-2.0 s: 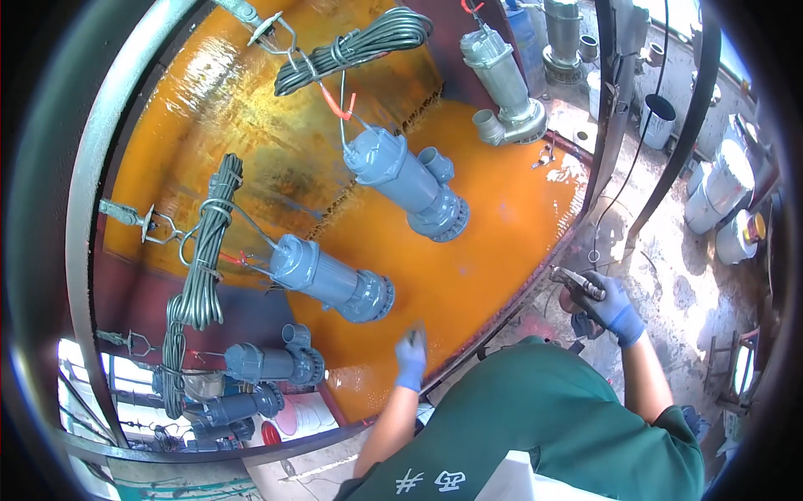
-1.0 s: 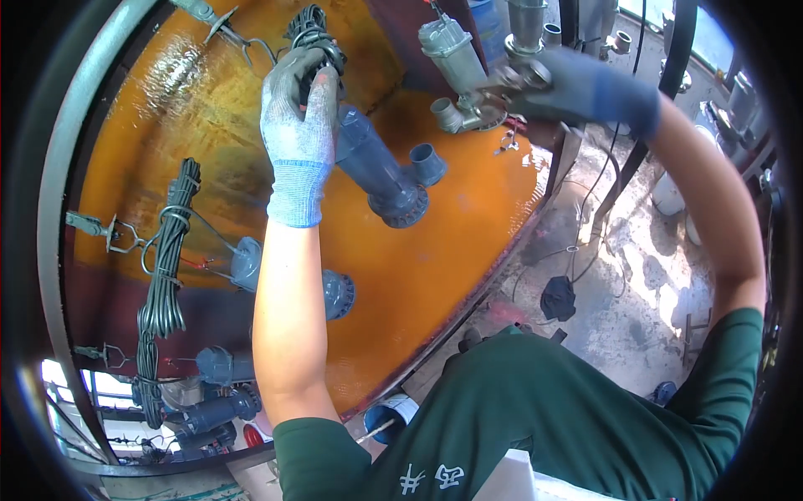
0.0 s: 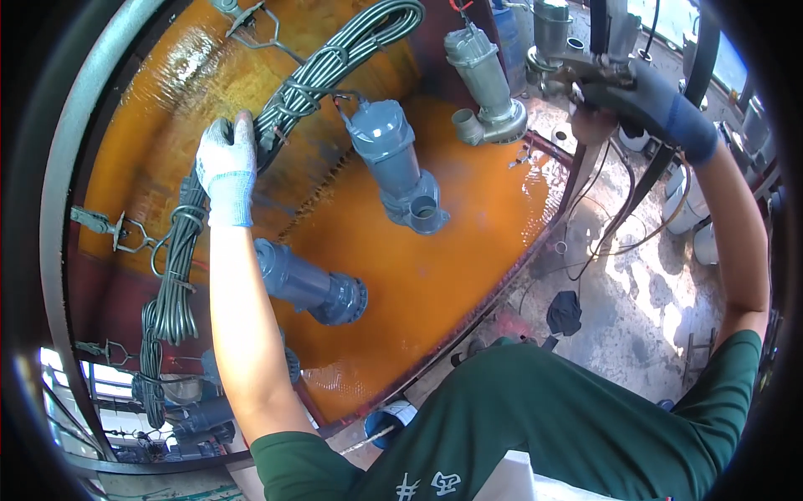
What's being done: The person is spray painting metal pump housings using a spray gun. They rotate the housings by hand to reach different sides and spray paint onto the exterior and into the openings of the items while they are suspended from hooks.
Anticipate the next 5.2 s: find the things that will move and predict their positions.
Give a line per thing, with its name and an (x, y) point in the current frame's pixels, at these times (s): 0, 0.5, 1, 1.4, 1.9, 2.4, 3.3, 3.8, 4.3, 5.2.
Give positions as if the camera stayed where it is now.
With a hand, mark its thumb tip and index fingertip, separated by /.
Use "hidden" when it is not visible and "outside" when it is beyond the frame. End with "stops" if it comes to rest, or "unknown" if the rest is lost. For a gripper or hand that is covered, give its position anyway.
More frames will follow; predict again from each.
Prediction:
metal paint spray gun: (590, 78) (544, 79) (460, 115) (573, 157) (601, 211) (613, 170) (514, 285) (588, 342) (596, 344) hidden
blue-gray pump with coiled cable: (395, 165) (414, 153) (391, 156) (381, 161) (411, 170) (413, 161) (390, 169) (402, 165) stops
left hand: (243, 115)/(231, 140) (263, 109)/(252, 131) (275, 106)/(260, 124) (233, 110)/(220, 117) (274, 79)/(296, 77) (267, 100)/(287, 87) (316, 86)/(301, 67) (430, 381)/(430, 383) (396, 446)/(399, 444) outside
right hand: (598, 105)/(584, 82) (546, 117)/(537, 72) (470, 142)/(484, 115) (571, 174)/(574, 156) (602, 228)/(601, 215) (624, 191)/(620, 132) (515, 297)/(518, 290) (585, 346)/(587, 343) (594, 354)/(600, 352) (522, 352)/(531, 347)

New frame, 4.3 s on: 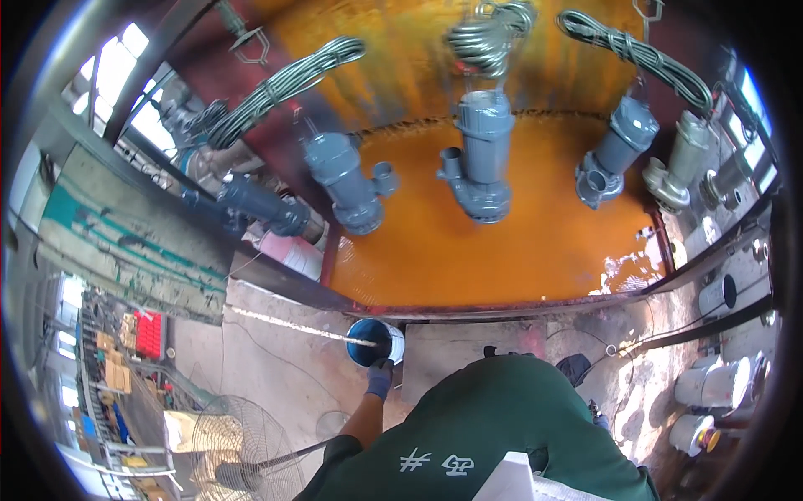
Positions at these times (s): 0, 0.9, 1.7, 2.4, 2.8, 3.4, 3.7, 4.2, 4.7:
metal paint spray gun: (593, 410) hidden hidden (552, 452) (542, 459) (569, 450) (664, 393) (752, 266) (751, 247)
left hand: (390, 361)/(391, 362) (189, 312)/(165, 318) (165, 291)/(146, 293) (333, 350)/(341, 347) (369, 361)/(375, 362) (426, 321)/(428, 324) (469, 303)/(470, 306) (505, 289)/(503, 292) (509, 285)/(506, 288)
right hand: (587, 416)/(590, 419) (551, 366)/(558, 368) (558, 383)/(566, 384) (539, 454)/(549, 448) (529, 462)/(537, 457) (561, 449)/(571, 449) (656, 392)/(656, 393) (752, 274)/(746, 268) (754, 254)/(747, 253)

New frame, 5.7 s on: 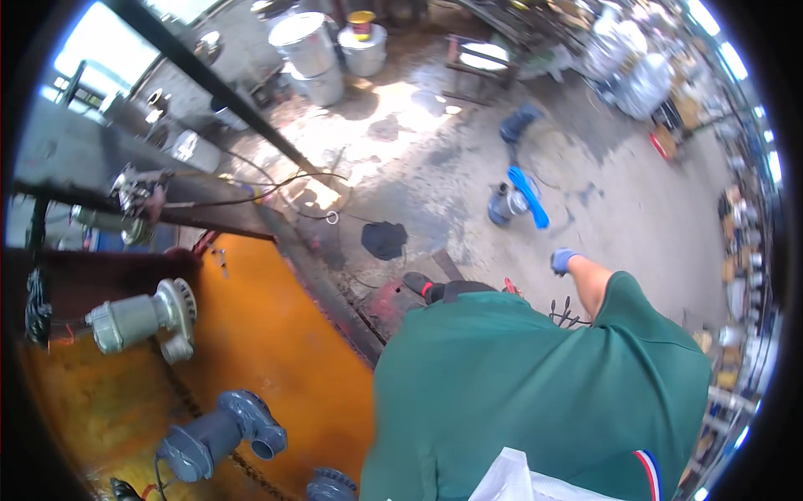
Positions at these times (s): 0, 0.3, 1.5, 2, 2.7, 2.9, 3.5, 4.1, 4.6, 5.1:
left hand: (370, 393)/(372, 393) (366, 363)/(367, 362) (395, 304)/(391, 305) (435, 239)/(429, 236) (446, 196)/(439, 200) (419, 201)/(413, 207) (404, 209)/(397, 213) (407, 203)/(402, 202) (394, 259)/(389, 256) (476, 277)/(465, 279)
right hand: (551, 272)/(552, 271) (563, 316)/(564, 320) (563, 296)/(559, 298) (550, 314)/(546, 311) (545, 301)/(544, 302) (550, 288)/(547, 287) (562, 282)/(561, 281) (563, 291)/(560, 295) (577, 232)/(582, 239) (560, 189)/(562, 187)

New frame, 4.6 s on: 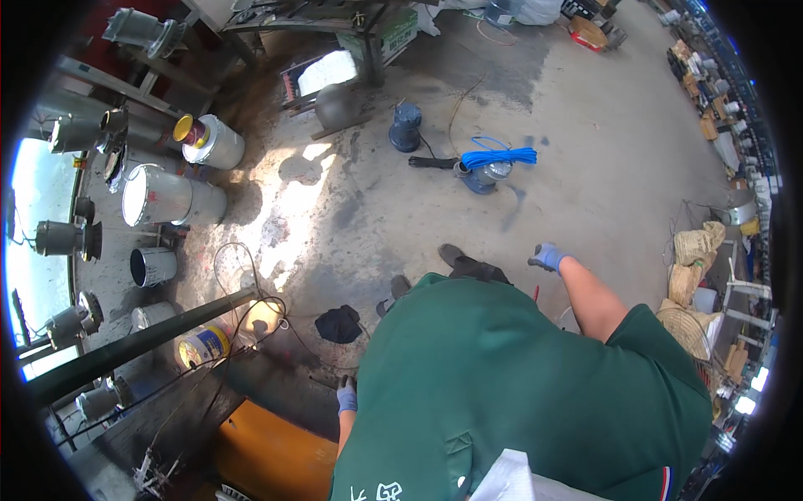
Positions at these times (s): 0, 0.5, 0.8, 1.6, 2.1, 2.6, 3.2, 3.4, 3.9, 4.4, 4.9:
metal paint spray gun: (153, 476) (153, 476) (153, 476) (153, 476) (153, 476) (158, 473) (210, 485) (236, 476) (210, 460) (250, 453) (270, 449)
left hand: (348, 371)/(345, 366) (424, 370)/(418, 368) (461, 391)/(459, 391) (451, 386)/(452, 383) (440, 377)/(442, 372) (462, 331)/(462, 322) (476, 345)/(476, 344) (483, 354)/(482, 352) (366, 472)/(364, 472) outside outside
right hand: (528, 264)/(538, 266) (494, 206)/(496, 197) (469, 192)/(472, 188) (268, 321)/(275, 316) (124, 400)/(125, 401) (139, 417)/(139, 421) (183, 413)/(188, 411) (228, 410)/(233, 408) (230, 434)/(232, 431) (253, 456)/(256, 452) (258, 456)/(262, 456)

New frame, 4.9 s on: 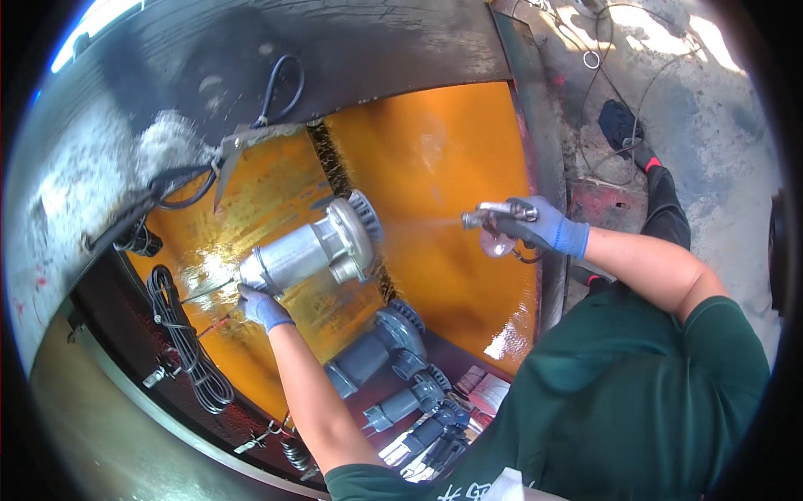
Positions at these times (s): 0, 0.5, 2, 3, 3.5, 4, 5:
metal paint spray gun: (502, 219) (493, 232) (481, 214) (472, 232) (440, 231) (414, 302) (411, 254)
silver pump with coiled black cable: (311, 250) (299, 255) (314, 277) (302, 282) (323, 264) (321, 258) (305, 282)
left hand: (238, 287)/(248, 293) (219, 287)/(231, 282) (244, 301)/(258, 288) (249, 306)/(247, 295) (254, 301)/(259, 294) (254, 283)/(258, 274) (275, 320)/(273, 314)
right hand: (495, 234)/(489, 229) (495, 229)/(499, 230) (492, 210)/(493, 213) (490, 214)/(494, 215) (442, 242)/(449, 223) (423, 291)/(427, 269) (419, 255)/(426, 236)

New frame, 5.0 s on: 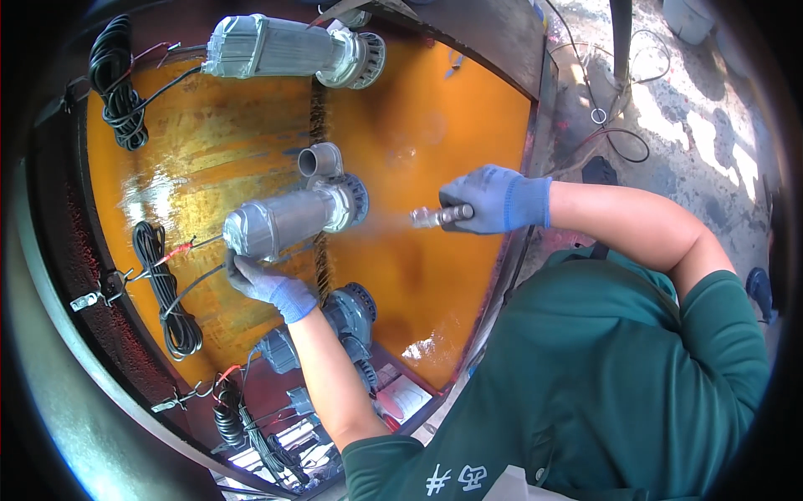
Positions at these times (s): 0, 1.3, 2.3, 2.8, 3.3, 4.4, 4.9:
metal paint spray gun: (442, 217) (503, 213) (488, 197) (482, 171) (490, 159) (450, 178) (399, 197)
silver pump with coiled black cable: (296, 215) (296, 221) (292, 230) (292, 235) (274, 241) (302, 225) (288, 223)
left hand: (236, 253)/(233, 246) (216, 231)/(226, 229) (205, 269)/(212, 262) (218, 263)/(225, 255) (211, 288)/(217, 292) (241, 259)/(231, 250) (227, 246)/(216, 240)
right hand: (452, 219)/(461, 203) (515, 223)/(515, 212) (494, 214)/(496, 206) (485, 178)/(489, 184) (496, 170)/(496, 174) (465, 191)/(469, 173) (411, 199)/(408, 175)

